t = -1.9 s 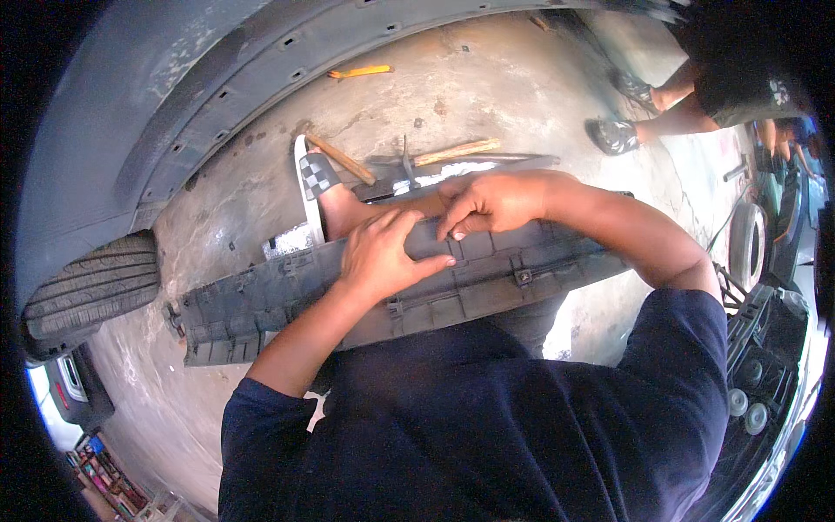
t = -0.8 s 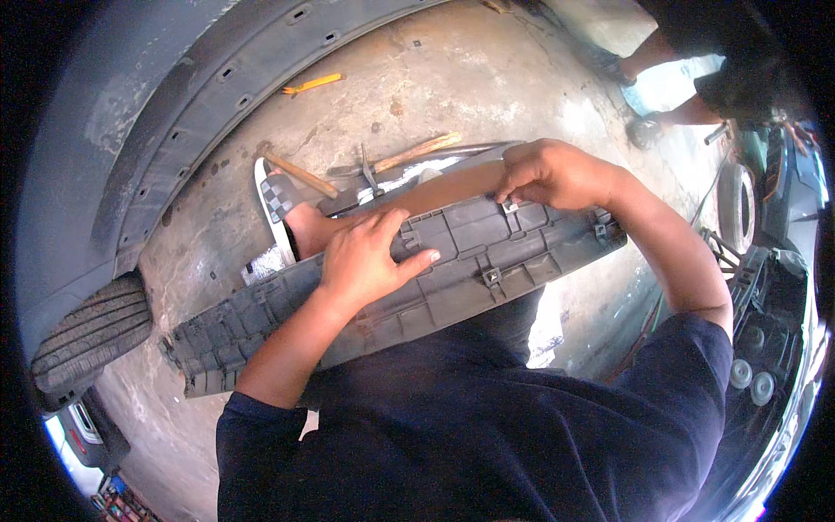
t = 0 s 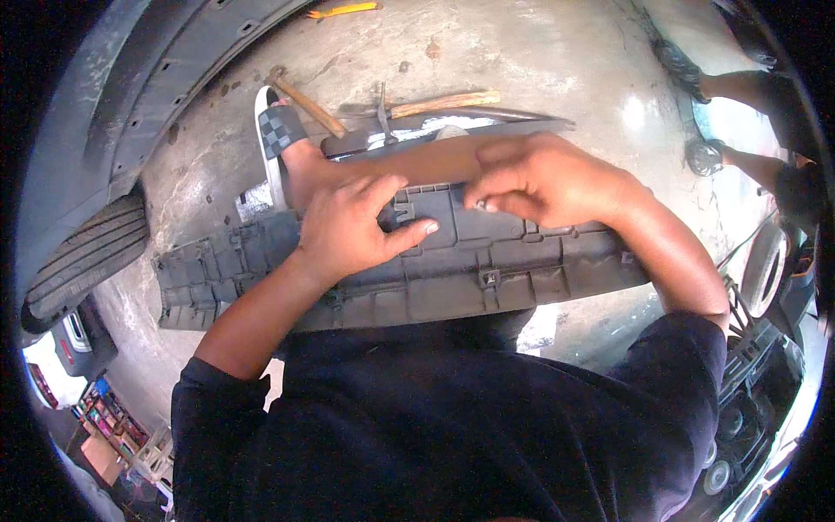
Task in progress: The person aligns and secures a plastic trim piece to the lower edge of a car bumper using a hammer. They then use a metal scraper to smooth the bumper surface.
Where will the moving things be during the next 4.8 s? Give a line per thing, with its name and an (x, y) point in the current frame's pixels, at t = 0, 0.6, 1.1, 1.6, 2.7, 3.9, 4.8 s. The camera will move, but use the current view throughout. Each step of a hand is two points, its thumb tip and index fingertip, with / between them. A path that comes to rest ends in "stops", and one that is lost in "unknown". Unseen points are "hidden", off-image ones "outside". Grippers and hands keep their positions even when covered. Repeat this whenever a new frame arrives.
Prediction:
long dark plastic trim panel: (404, 264) (398, 265) (397, 266) (409, 252) (387, 264) (382, 248) (205, 321)
left hand: (430, 227)/(399, 184) (430, 224)/(398, 183) (436, 223)/(400, 191) (436, 225)/(405, 177) (444, 214)/(405, 179) (447, 211)/(409, 178) (175, 294)/(170, 291)
right hand: (497, 207)/(479, 202) (512, 289)/(486, 279) (481, 290)/(448, 279) (662, 229)/(647, 231) (524, 230)/(541, 217) (592, 257)/(601, 256) (186, 338)/(170, 337)

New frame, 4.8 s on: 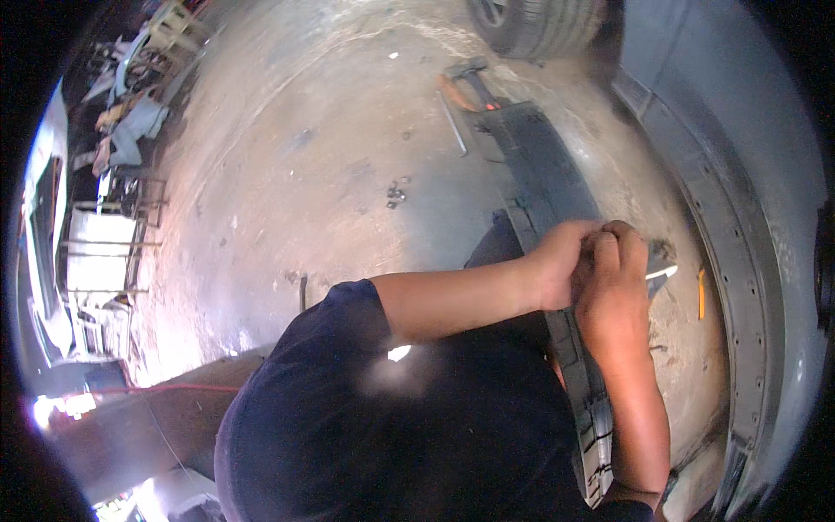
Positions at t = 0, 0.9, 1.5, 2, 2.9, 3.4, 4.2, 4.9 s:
long dark plastic trim panel: (568, 254) (600, 254) hidden (724, 389) (693, 323) (731, 299) (727, 261) (726, 299)
left hand: (602, 224)/(621, 237) (400, 165)/(390, 155) (630, 322)/(678, 236) (647, 288)/(701, 270) (688, 325)/(703, 305) (729, 308)/(753, 292) (678, 161)/(633, 107) (678, 147)/(631, 92)
right hand: (595, 267)/(595, 238) (663, 310)/(669, 314) unknown

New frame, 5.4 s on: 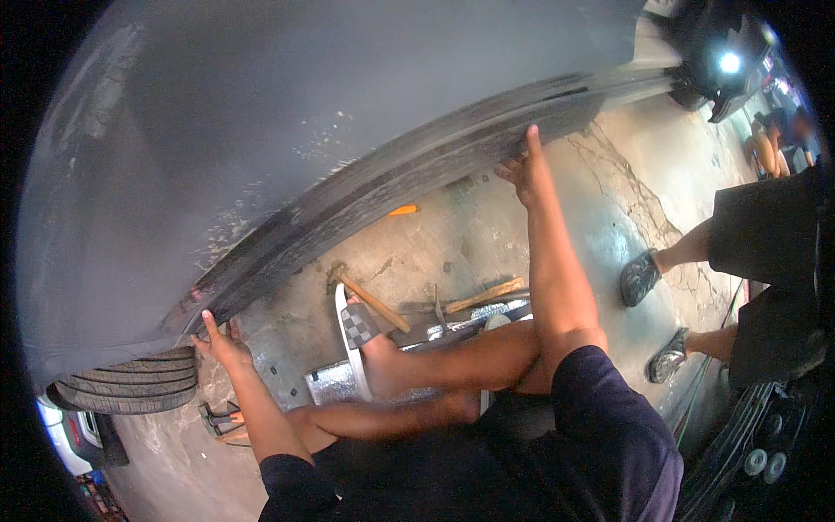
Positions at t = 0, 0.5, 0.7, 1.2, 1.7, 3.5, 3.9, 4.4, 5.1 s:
long dark plastic trim panel: (385, 193) (356, 206) (342, 217) (325, 221) (329, 213) (335, 220) (321, 229) (315, 244) (327, 237)
left hand: (205, 310)/(193, 333) (206, 310)/(189, 330) (208, 310)/(192, 331) (223, 298)/(198, 326) (224, 294)/(197, 325) (229, 303)/(202, 328) (234, 293)/(202, 320) (235, 295)/(206, 321) (231, 302)/(204, 326)
right hand: (533, 129)/(524, 140) (498, 131)/(552, 123) (495, 132)/(561, 113) (508, 126)/(566, 107) (536, 123)/(572, 100) (547, 113)/(575, 97) (527, 124)/(548, 97) (456, 164)/(464, 165) (467, 174)/(461, 181)

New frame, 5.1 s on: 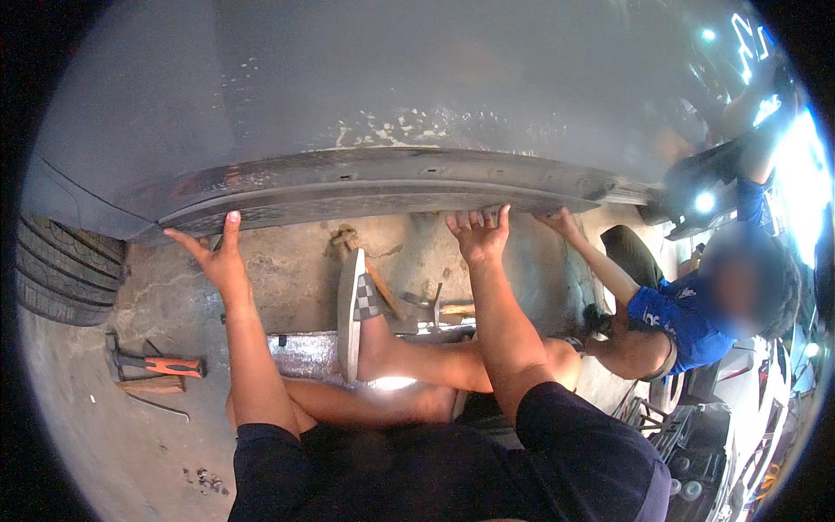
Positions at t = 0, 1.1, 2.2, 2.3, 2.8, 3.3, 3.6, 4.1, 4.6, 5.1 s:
long dark plastic trim panel: (378, 198) (338, 206) (319, 210) (329, 208) (346, 198) (362, 198) (362, 199) (365, 198) (342, 202) (331, 209)
wooden-handled ball-peen hammer: (376, 278) (376, 278) (376, 278) (376, 278) (376, 278) (369, 258) (370, 240) (340, 395) (379, 249) (325, 234)
left hand: (232, 215)/(171, 231) (245, 200)/(173, 224) (247, 198)/(175, 226) (248, 198)/(177, 225) (241, 202)/(176, 223) (239, 203)/(173, 228) (242, 203)/(177, 226) (238, 203)/(172, 227) (243, 203)/(175, 225) (247, 199)/(175, 224)
right hand: (510, 205)/(485, 207) (375, 260)/(393, 190) (422, 313)/(426, 292) (422, 314)/(426, 294) (400, 321)/(405, 298) (390, 286)/(399, 277) (402, 274)/(410, 267) (378, 369)/(372, 351) (448, 233)/(460, 211) (405, 228)/(417, 207)

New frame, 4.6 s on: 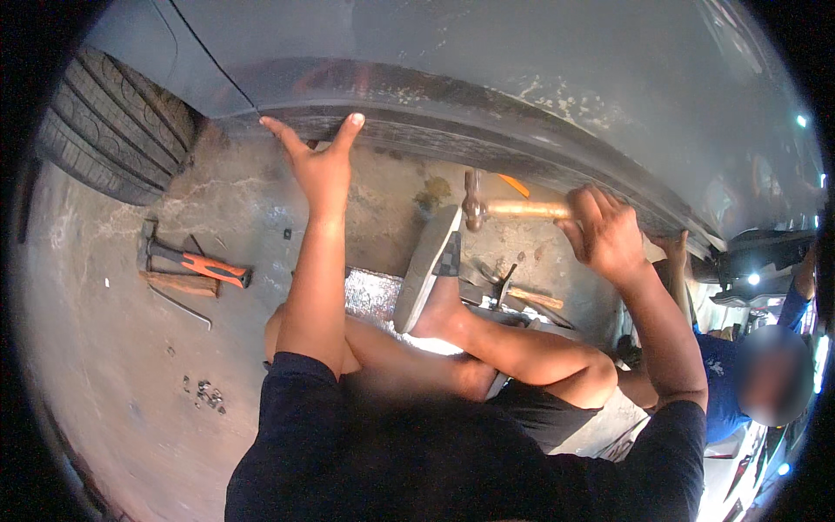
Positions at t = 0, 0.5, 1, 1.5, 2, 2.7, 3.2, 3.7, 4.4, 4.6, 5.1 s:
long dark plastic trim panel: (489, 150) (467, 154) (442, 151) (444, 153) (416, 209) stops
wooden-handled ball-peen hammer: (511, 207) (462, 174) (403, 192) (431, 141) (419, 167) (425, 206) (394, 189) (398, 258) (413, 264) (399, 204) (445, 156)
left hand: (359, 119)/(268, 123) (363, 117)/(268, 122) (368, 118)/(270, 122) (357, 113)/(271, 122) (292, 138)/(283, 162) (339, 130)/(299, 136) (357, 112)/(316, 128) (368, 105)/(316, 121) (368, 104)/(315, 118) (365, 107)/(315, 122) (361, 105)/(313, 119)
right hand: (558, 216)/(576, 200) (523, 197)/(542, 182) (481, 189)/(498, 167) (493, 172)/(513, 161) (483, 175)/(504, 161) (490, 188)/(509, 172) (471, 201)/(492, 182) (470, 248)/(480, 212) (475, 202)/(491, 174) (484, 204)/(500, 183) (503, 190)/(523, 175)

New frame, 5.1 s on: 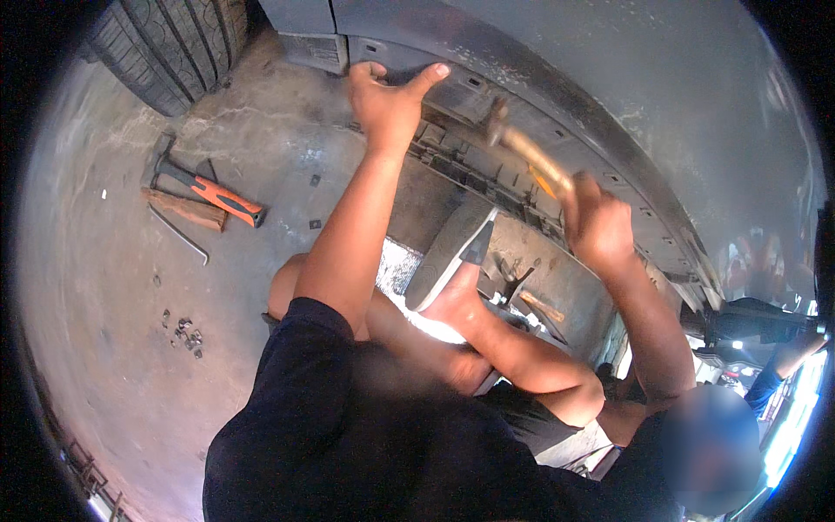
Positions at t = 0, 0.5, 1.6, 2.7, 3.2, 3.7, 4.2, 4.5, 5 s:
long dark plastic trim panel: (511, 191) (511, 191) (511, 191) (573, 254) (565, 290) (559, 288) (588, 252) (637, 235) (637, 201)
wooden-handled ball-peen hammer: (526, 147) (539, 139) (540, 265) (514, 291) (522, 298) (531, 306) stops
left hand: (440, 71)/(381, 70) (442, 71)/(382, 71) (472, 94)/(424, 42) (462, 175)/(456, 164) (440, 238)/(433, 222) (441, 263)/(435, 251) (391, 172)/(358, 113) (342, 72)/(278, 49) (372, 42)/(328, 43)
right hand: (559, 195)/(579, 187) (566, 182)/(587, 178) (554, 292)/(565, 288) (522, 318)/(528, 309) (521, 309)/(532, 292) (562, 283)/(550, 269) (604, 278)/(604, 247) (618, 256)/(613, 238) (629, 224)/(606, 208)

